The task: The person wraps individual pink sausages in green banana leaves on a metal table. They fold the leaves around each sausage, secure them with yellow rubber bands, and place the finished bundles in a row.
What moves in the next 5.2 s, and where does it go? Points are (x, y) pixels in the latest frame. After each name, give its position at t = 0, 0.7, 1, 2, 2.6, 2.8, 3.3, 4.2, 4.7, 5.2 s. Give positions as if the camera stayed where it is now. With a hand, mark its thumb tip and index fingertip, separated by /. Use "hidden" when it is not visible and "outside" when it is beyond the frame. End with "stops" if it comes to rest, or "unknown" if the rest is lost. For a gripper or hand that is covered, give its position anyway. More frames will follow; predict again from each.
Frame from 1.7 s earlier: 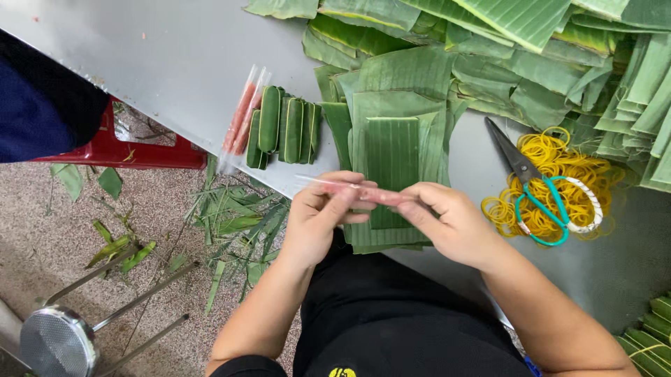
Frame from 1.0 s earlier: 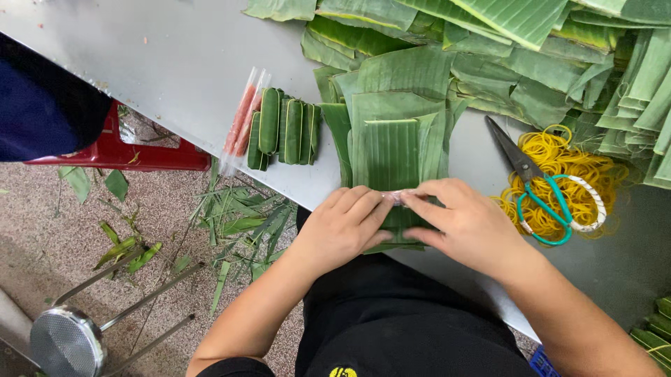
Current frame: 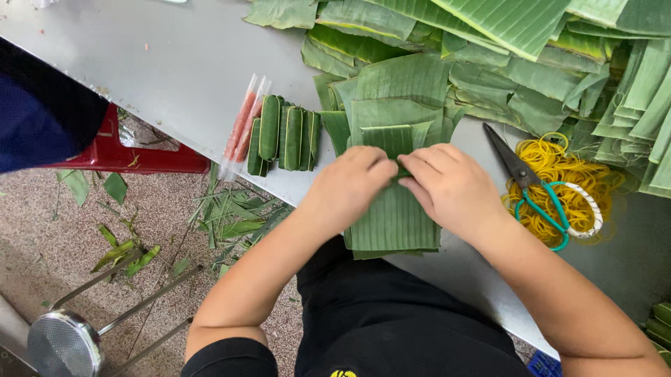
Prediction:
small folded banana leaf: (392, 149) (386, 186) (393, 199) hidden hidden hidden hidden hidden hidden hidden
banana leaf wrapper: (393, 199) (398, 157) (399, 157) (393, 149) (392, 137) (386, 124) (384, 181) (408, 236) (415, 271) (399, 247)
left hand: (385, 182)/(388, 168) (383, 259)/(383, 240) (381, 220)/(383, 206) (388, 194)/(387, 173) (386, 156)/(384, 131) (386, 147)/(379, 109) (398, 200)/(387, 165) (399, 283)/(395, 193) (388, 269)/(419, 232) (395, 288)/(398, 210)
right hand: (405, 180)/(404, 158) (402, 202)/(396, 176) (405, 225)/(403, 195) (401, 191)/(400, 165) (406, 156)/(402, 132) (406, 144)/(397, 117) (411, 195)/(410, 158) (415, 280)/(410, 217) (400, 273)/(392, 254) (422, 243)/(419, 209)

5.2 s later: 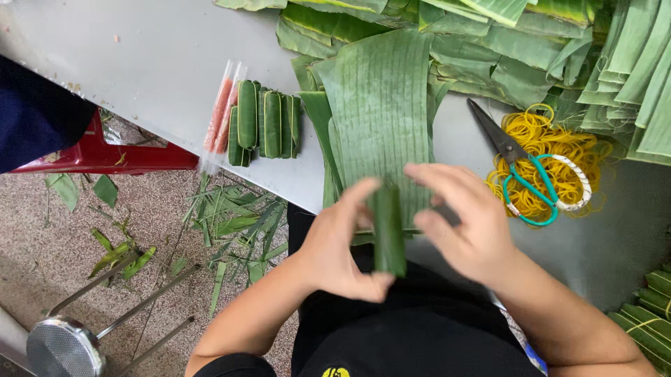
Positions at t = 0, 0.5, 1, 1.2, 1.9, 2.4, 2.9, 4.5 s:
banana leaf wrapper: (389, 230) (414, 240) (405, 229) (405, 227) (369, 191) (345, 191) (378, 187) (246, 131)
yellow rubber band: hidden hidden (537, 111) (501, 127) (371, 211) (390, 203) (399, 193) hidden
long banana leaf piece: hidden hidden hidden hidden hidden hidden (474, 4) (427, 34)
left hand: (387, 272)/(387, 193) (409, 266)/(407, 196) (409, 265)/(397, 188) (409, 266)/(392, 181) (381, 236)/(356, 147) (380, 214)/(324, 158) (401, 222)/(357, 148) (323, 142)/(335, 91)
right hand: (412, 224)/(408, 191) (427, 202)/(408, 199) (543, 109)/(553, 104) (497, 139)/(498, 131) (396, 247)/(396, 244) (472, 229)/(412, 205) (400, 227)/(383, 197) outside

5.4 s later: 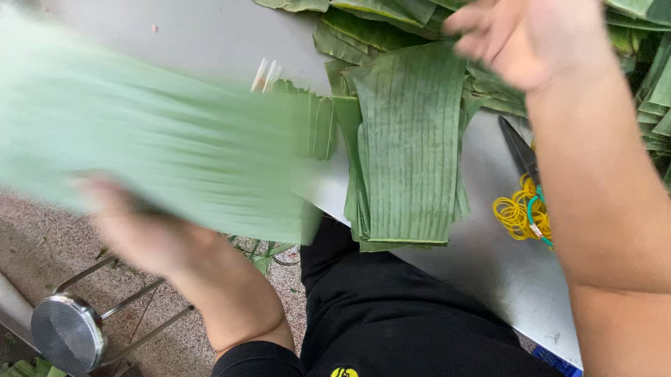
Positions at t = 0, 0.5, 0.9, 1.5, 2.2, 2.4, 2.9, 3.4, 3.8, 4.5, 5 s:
long banana leaf piece: (157, 147) (392, 91) (388, 198) (451, 236) (409, 275) (431, 244) (419, 161) (413, 163) (413, 163) (424, 151) (418, 148)
pink sausage in plastic sleeve: (246, 113) (246, 113) (246, 113) (246, 113) (246, 113) (246, 113) (248, 101) (375, 198) (406, 203) (422, 182) hidden
left hand: (117, 179)/(112, 140) (347, 157)/(362, 161) (329, 149)/(370, 139) (434, 222)/(461, 229) (425, 256)/(433, 240) (428, 262)/(428, 252) (240, 110)/(229, 102) (369, 204)/(361, 171) (366, 202)/(376, 201) (406, 211)/(405, 191) (398, 196)/(400, 178)
right hand: outside (458, 133)/(453, 128) (503, 164)/(496, 148) (504, 228)/(499, 196) (421, 243)/(444, 222) (439, 235)/(450, 222) (420, 212)/(393, 192) (409, 229)/(402, 189) (439, 211)/(436, 223) (419, 215)/(416, 187) (419, 194)/(423, 174)

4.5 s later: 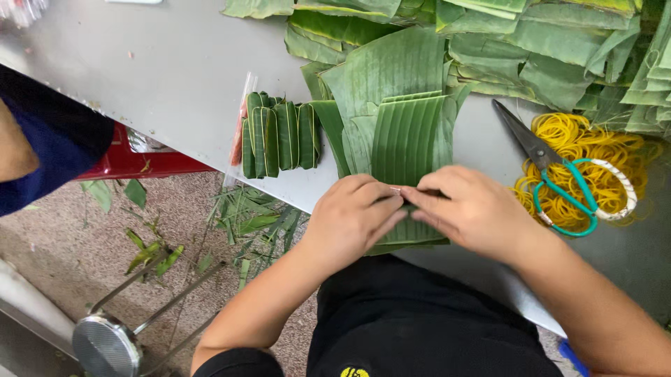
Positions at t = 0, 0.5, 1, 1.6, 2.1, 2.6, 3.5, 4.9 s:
long banana leaf piece: (407, 152) (403, 148) (394, 133) (400, 183) (408, 177) (404, 163) hidden hidden
banana leaf wrapper: (388, 82) (388, 82) (388, 82) (388, 82) (394, 123) (393, 123) (385, 108) (392, 213)
left hand: (398, 214)/(394, 194) (391, 198)/(390, 180) (384, 153)/(379, 141) (389, 243)/(396, 225) (397, 193)/(393, 174) (395, 167)/(393, 154) (382, 142)/(379, 119) (412, 225)/(387, 161)
right hand: (413, 216)/(406, 188) (412, 194)/(413, 173) (407, 160)/(403, 142) (423, 223)/(411, 194) (418, 216)/(410, 191) (411, 172)/(406, 154) (405, 139)/(400, 113) (401, 261)/(384, 202)

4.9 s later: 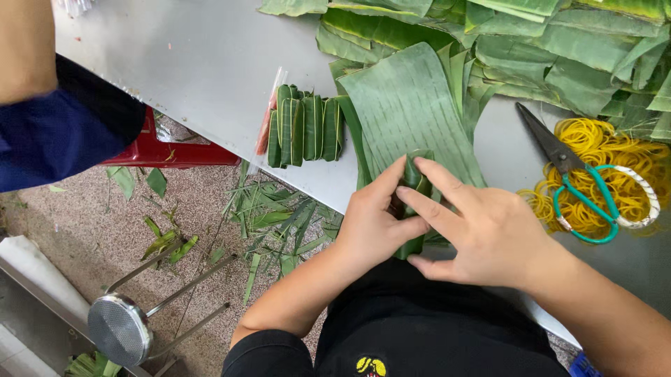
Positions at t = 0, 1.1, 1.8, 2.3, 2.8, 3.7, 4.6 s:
banana leaf wrapper: (413, 204) (427, 253) (439, 228) (454, 247) (439, 235) (396, 213) (427, 242)
yellow rubber band: hidden hidden hidden hidden hidden (551, 153) (459, 198)
left hand: (430, 219)/(410, 154) (405, 249)/(463, 228) (418, 243)/(445, 212) (451, 279)/(448, 203) (443, 280)/(431, 185) (383, 265)/(403, 166) (415, 294)/(427, 184)
right hand: (417, 254)/(406, 193) (415, 260)/(415, 238) (457, 226)/(436, 211) (467, 212)/(450, 203) (590, 145)/(595, 135) (562, 146)/(566, 137) (490, 205)/(488, 192)

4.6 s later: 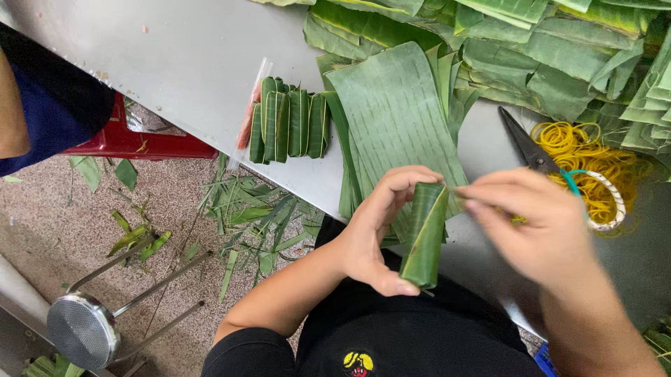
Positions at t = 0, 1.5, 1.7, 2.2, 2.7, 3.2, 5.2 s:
banana leaf wrapper: (425, 235) (411, 200) (422, 210) (352, 188) hidden hidden (340, 133)
yellow rubber band: (451, 195) (437, 222) (441, 224) hidden hidden hidden hidden
pale rectangular banana leaf: (396, 124) (396, 124) (396, 124) (404, 135) (411, 127) stops
broad banana leaf piece: hidden hidden hidden hidden hidden (374, 72) (79, 195)
left hand: (410, 287)/(423, 179) (423, 241)/(393, 153) (434, 263)/(420, 156) (354, 230)/(352, 150) (361, 178)/(362, 143) (326, 109)/(333, 82) (4, 239)/outside
right hand: (480, 201)/(479, 189) (429, 241)/(405, 211) (437, 234)/(419, 188) (448, 128)/(439, 118) outside (487, 83)/(477, 51) (368, 262)/(375, 258)

